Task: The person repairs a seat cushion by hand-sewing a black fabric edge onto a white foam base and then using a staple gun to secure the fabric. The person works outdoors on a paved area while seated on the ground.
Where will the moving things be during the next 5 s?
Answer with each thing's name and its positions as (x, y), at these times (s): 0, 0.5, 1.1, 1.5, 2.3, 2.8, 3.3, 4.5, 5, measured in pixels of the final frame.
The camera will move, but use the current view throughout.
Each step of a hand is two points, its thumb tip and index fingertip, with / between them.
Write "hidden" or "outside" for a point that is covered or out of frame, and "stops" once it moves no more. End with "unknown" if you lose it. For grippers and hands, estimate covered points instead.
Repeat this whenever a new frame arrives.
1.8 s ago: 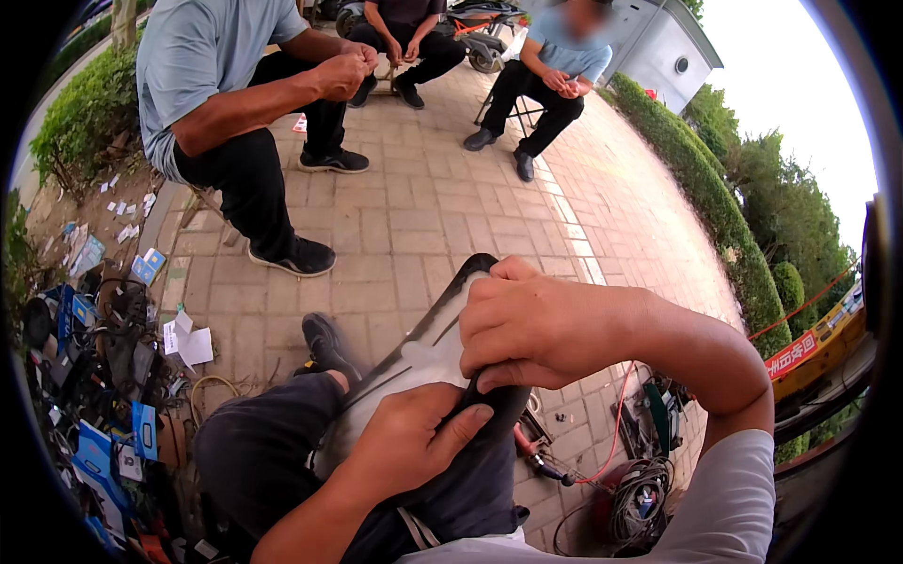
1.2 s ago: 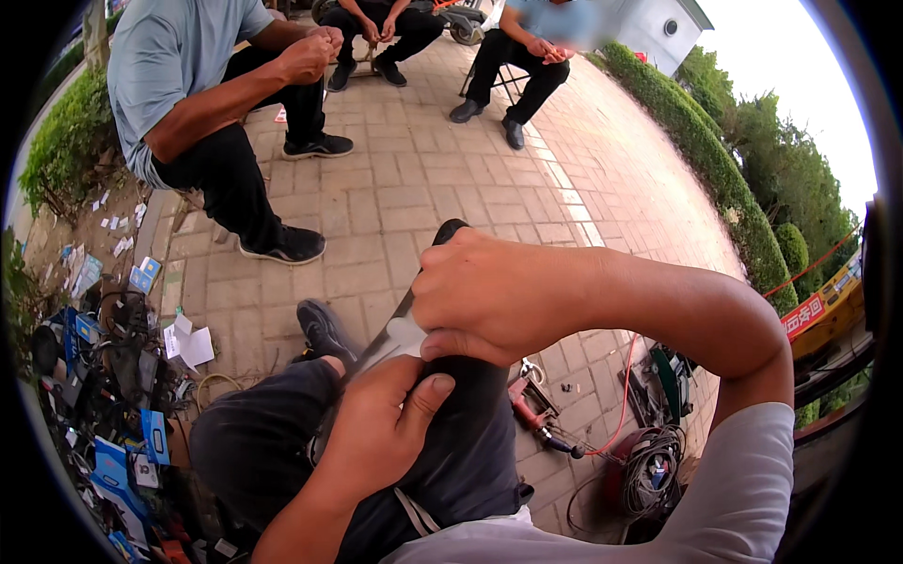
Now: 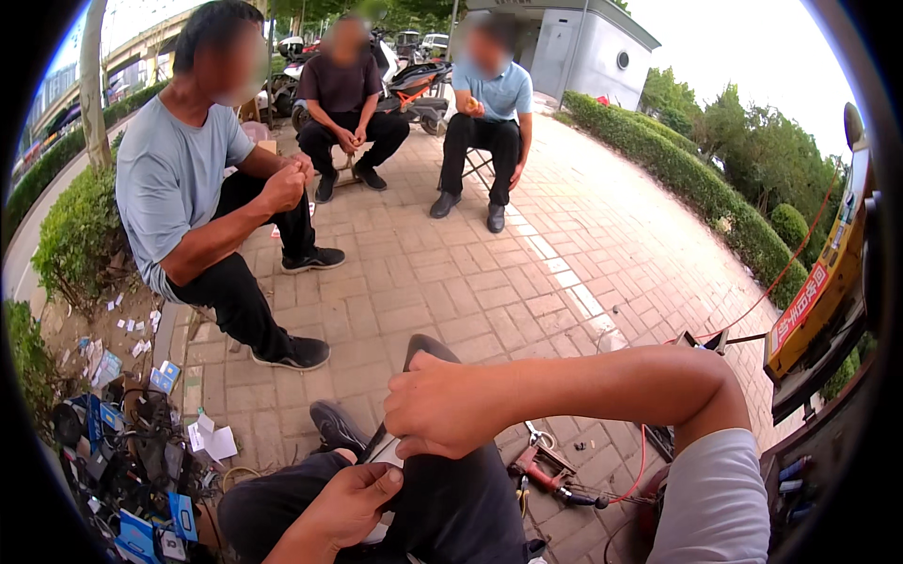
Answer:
black-covered seat cushion with white base: (412, 468) (413, 469) (415, 471) (412, 448) (403, 444) (386, 455) (407, 497) (388, 553) (383, 549)
left hand: (394, 466)/(407, 477) (385, 444)/(398, 446) (387, 429)/(405, 434) (419, 436)/(432, 431) (423, 430)/(434, 441) (431, 477)/(384, 463) (400, 481)/(392, 496) outside (412, 560)/(417, 561)
right hand: (408, 458)/(422, 437) (400, 458)/(411, 438) (400, 455)/(412, 439) (428, 454)/(435, 437) (431, 454)/(432, 441) (403, 438)/(421, 413) (410, 451)/(429, 431) outside/(462, 558) (422, 554)/(457, 544)

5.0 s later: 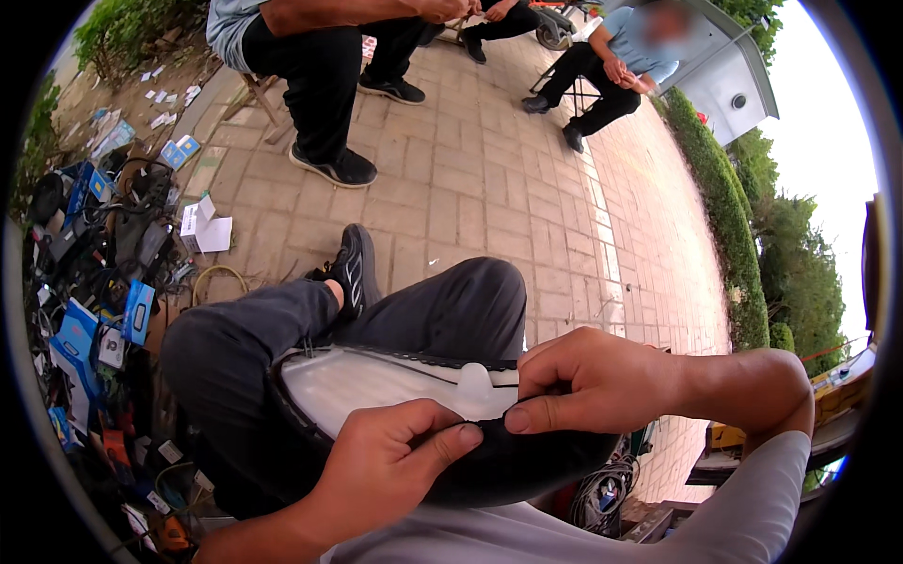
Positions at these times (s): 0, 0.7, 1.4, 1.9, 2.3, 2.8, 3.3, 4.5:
black-covered seat cushion with white base: (437, 412) (450, 412) (447, 414) (451, 411) (454, 413) (455, 413) (458, 413) (464, 413)
left hand: (475, 434)/(464, 437) (467, 451)/(449, 460) (474, 510)/(475, 506) (449, 515)/(482, 514) (450, 530)/(489, 523) (453, 528)/(515, 518) (439, 544)/(503, 540) (435, 533)/(508, 529)
right hand: (507, 427)/(532, 423) (474, 454)/(513, 456) (486, 510)/(503, 504) (502, 513)/(520, 503) (502, 518)/(524, 500) (485, 500)/(505, 497) (514, 497)/(534, 494) (535, 506)/(538, 504)

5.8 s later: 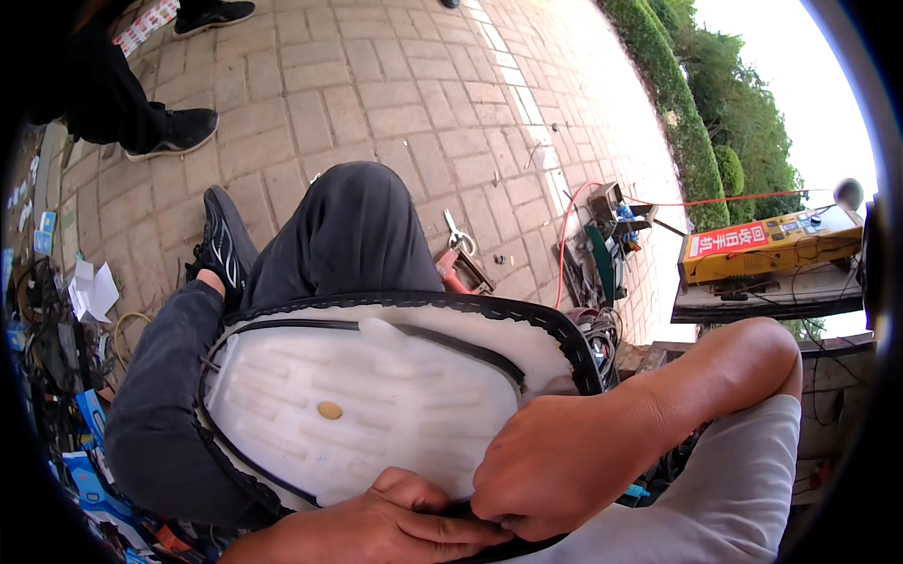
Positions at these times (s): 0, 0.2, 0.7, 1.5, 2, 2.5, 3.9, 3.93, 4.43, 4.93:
black-covered seat cushion with white base: (388, 409) (370, 411) (379, 394) (159, 483) (346, 426) (532, 233) (335, 73) (330, 54) (596, 446) (172, 387)
left hand: (438, 546)/(478, 535) (437, 555)/(471, 540) (420, 528)/(466, 513) (458, 501)/(533, 327) (424, 487)/(435, 416) (524, 330)/(551, 289) (436, 107)/(435, 18) (448, 91)/outside unknown
right hand: (516, 521)/(528, 503) (553, 480)/(544, 419) (466, 452)/(459, 366) (362, 193)/(238, 223) (408, 336)/(334, 325) (594, 308)/(532, 201) (407, 80)/outside (405, 67)/outside unknown

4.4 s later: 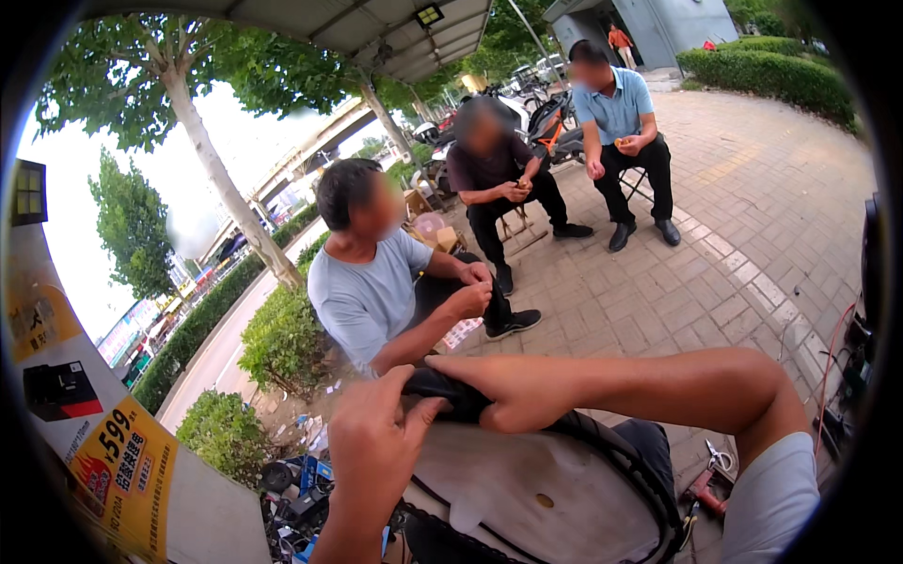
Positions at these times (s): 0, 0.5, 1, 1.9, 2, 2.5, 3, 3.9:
black-covered seat cushion with white base: (522, 486) (482, 476) (474, 466) (484, 472) (481, 462) (487, 478) stops
left hand: (440, 407)/(411, 376) (423, 416)/(424, 398) (427, 435)/(429, 408) (443, 434)/(440, 416) (438, 436)/(440, 416) (431, 437)/(436, 414) (434, 437)/(439, 414) (433, 444)/(447, 422)
right hand: (487, 422)/(426, 369) (439, 427)/(453, 410) (469, 438)/(453, 418) (465, 450)/(460, 431) (466, 411)/(465, 397) (465, 438)/(460, 418) (472, 436)/(482, 428) (440, 431)/(449, 433)

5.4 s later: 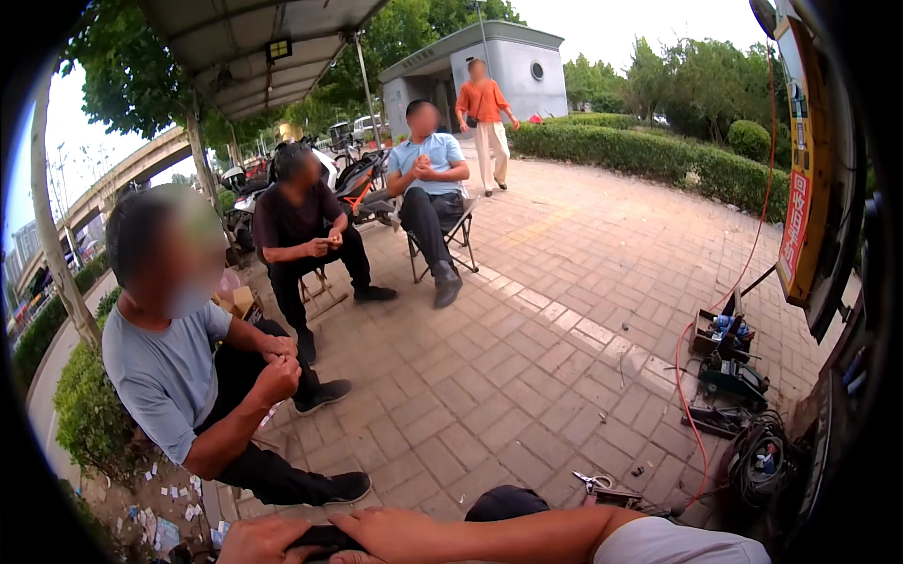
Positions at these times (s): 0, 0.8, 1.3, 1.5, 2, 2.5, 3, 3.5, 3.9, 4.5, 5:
black-covered seat cushion with white base: (346, 547) outside outside (390, 558) (384, 546) (378, 555) outside outside outside outside outside
left hand: (309, 549)/(313, 525) (336, 559)/(293, 536) outside/(298, 558) (316, 556)/(292, 531) (339, 542)/(336, 516) (335, 542)/(339, 524) (351, 560)/(353, 551) (357, 547)/(356, 536) (362, 532)/(361, 521) (358, 537)/(355, 527) (355, 545)/(352, 536)
right hand: (337, 550)/(348, 537) (379, 553)/(353, 527) outside/(356, 543) (366, 555)/(355, 539) (372, 543)/(361, 521) (376, 535)/(354, 510) (380, 540)/(364, 519) (392, 529)/(376, 512) (390, 519)/(379, 502) (387, 523)/(379, 508) (387, 529)/(372, 510)

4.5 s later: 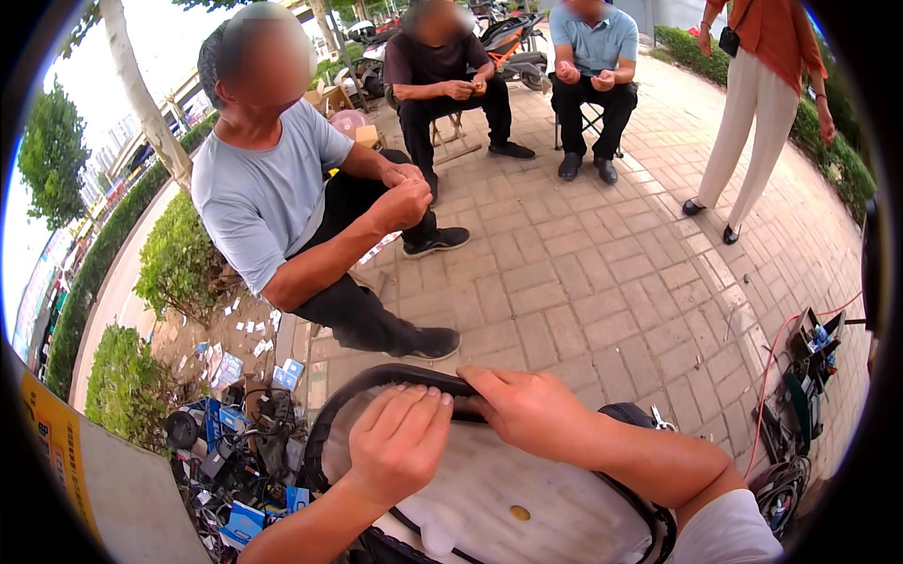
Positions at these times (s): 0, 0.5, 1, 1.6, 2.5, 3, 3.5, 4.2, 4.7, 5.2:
black-covered seat cushion with white base: (483, 486) (477, 486) (478, 485) (486, 481) (473, 496) (455, 497) (440, 505) (445, 493) (470, 476) (472, 472)
red pneumatic staple gun: hidden hidden hidden hidden (671, 472) (688, 419) (480, 549) (383, 481) (410, 422) (401, 410)
left hand: (440, 416)/(443, 402) (433, 425)/(435, 413) (435, 423)/(433, 412) (432, 417)/(429, 410) (400, 438)/(406, 430) (421, 425)/(423, 415) (426, 434)/(427, 417) (453, 439)/(452, 428) (465, 416)/(468, 416) (465, 408)/(468, 402)
right hand: (479, 404)/(478, 384) (476, 413)/(469, 384) (457, 430)/(467, 381) (471, 415)/(475, 368) (645, 475)/(657, 462) (684, 421)/(687, 418) (628, 463)/(587, 448) (532, 469)/(498, 443) (521, 405)/(514, 391) (497, 397)/(500, 383)

